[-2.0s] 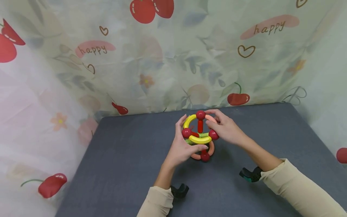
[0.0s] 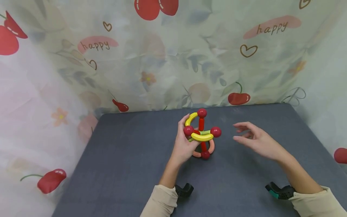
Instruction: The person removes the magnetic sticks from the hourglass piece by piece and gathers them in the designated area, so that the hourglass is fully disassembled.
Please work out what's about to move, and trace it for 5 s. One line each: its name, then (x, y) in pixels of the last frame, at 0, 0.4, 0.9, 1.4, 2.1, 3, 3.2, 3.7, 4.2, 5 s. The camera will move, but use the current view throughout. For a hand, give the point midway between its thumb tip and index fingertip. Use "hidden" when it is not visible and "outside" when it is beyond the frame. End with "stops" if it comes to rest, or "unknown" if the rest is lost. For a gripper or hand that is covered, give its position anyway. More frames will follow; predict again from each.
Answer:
red magnetic ball: (216, 132) (216, 133) (218, 133) (221, 132) (218, 116) stops
yellow curved magnetic stick: (202, 138) (202, 138) (202, 138) (202, 138) (202, 138) (202, 134) (202, 135) (227, 116) (262, 149) hidden
right hand: (232, 131) (205, 135) (208, 136) (209, 134) (214, 115) (208, 137) (204, 138) (226, 121) (258, 151) (200, 115)

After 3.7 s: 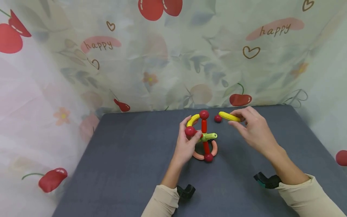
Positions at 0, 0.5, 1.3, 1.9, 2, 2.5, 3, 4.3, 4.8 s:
yellow curved magnetic stick: (229, 116) (264, 151) hidden hidden hidden (264, 152) stops
red magnetic ball: (204, 115) (204, 115) (204, 114) (211, 118) (212, 117) (222, 108) (229, 115) hidden (230, 114)
yellow curved magnetic stick: (192, 119) (192, 119) (192, 119) (192, 119) (192, 119) (192, 119) (192, 119) (219, 106) (259, 137)
left hand: (195, 123) (199, 126) (201, 128) stops
right hand: (229, 122) (260, 152) (202, 116) (205, 121) (205, 120) (216, 109) (225, 113) (213, 109) (252, 138)

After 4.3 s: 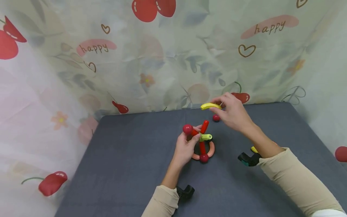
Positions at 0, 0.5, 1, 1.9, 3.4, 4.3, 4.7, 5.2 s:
yellow curved magnetic stick: (210, 106) (255, 136) (251, 141) hidden (256, 142) stops
red magnetic ball: (188, 129) (188, 129) (188, 129) (206, 104) (225, 119) stops
short red magnetic stick: (195, 133) (195, 133) (195, 133) (196, 133) (196, 132) (136, 142) (135, 144) (135, 146)
left hand: (201, 131) (200, 128) (200, 132) (200, 134) (196, 129) (137, 139) (149, 129) (211, 135)
right hand: (210, 108) (250, 137) (246, 137) (203, 106) (198, 137) (196, 138) (196, 138) (200, 140)

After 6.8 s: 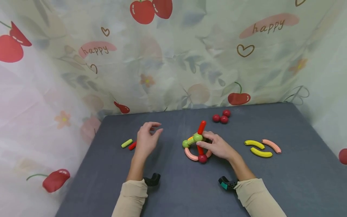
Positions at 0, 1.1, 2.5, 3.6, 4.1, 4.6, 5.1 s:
short red magnetic stick: (202, 127) (169, 122) (139, 136) stops
green magnetic ball: (198, 137) (198, 137) (198, 138) (199, 137) (232, 114) stops
left hand: (162, 127) (172, 119) (193, 140) stops
right hand: (195, 139) (195, 138) (195, 137) (195, 138) (229, 114) (223, 118) (202, 138)

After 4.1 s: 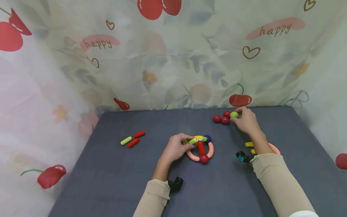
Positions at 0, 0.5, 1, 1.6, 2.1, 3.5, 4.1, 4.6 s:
short green magnetic stick: (193, 141) (193, 141) (193, 141) (179, 132) (145, 139) stops
short red magnetic stick: (201, 148) (201, 148) (201, 148) (201, 148) (201, 148) (196, 145) (119, 139) (119, 147)
left hand: (194, 141) (193, 142) (193, 141) (179, 133) (145, 136) (196, 145) (123, 139) (120, 144)
right hand: (231, 115) (225, 118) (203, 138) stops

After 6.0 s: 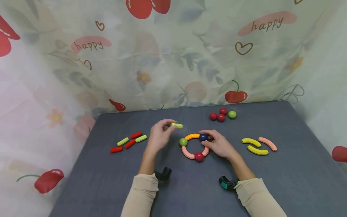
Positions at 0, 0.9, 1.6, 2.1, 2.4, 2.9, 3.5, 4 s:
short green magnetic stick: (177, 125) (133, 131) stops
pink curved magnetic stick: (206, 151) (206, 151) (207, 145) (207, 144) (207, 145) (220, 133) (245, 133) (251, 135)
left hand: (176, 124) (138, 123) (190, 144) (189, 143) stops
right hand: (200, 136) (200, 135) (204, 141) (203, 141) (201, 143) (217, 132) (239, 132) (213, 135)

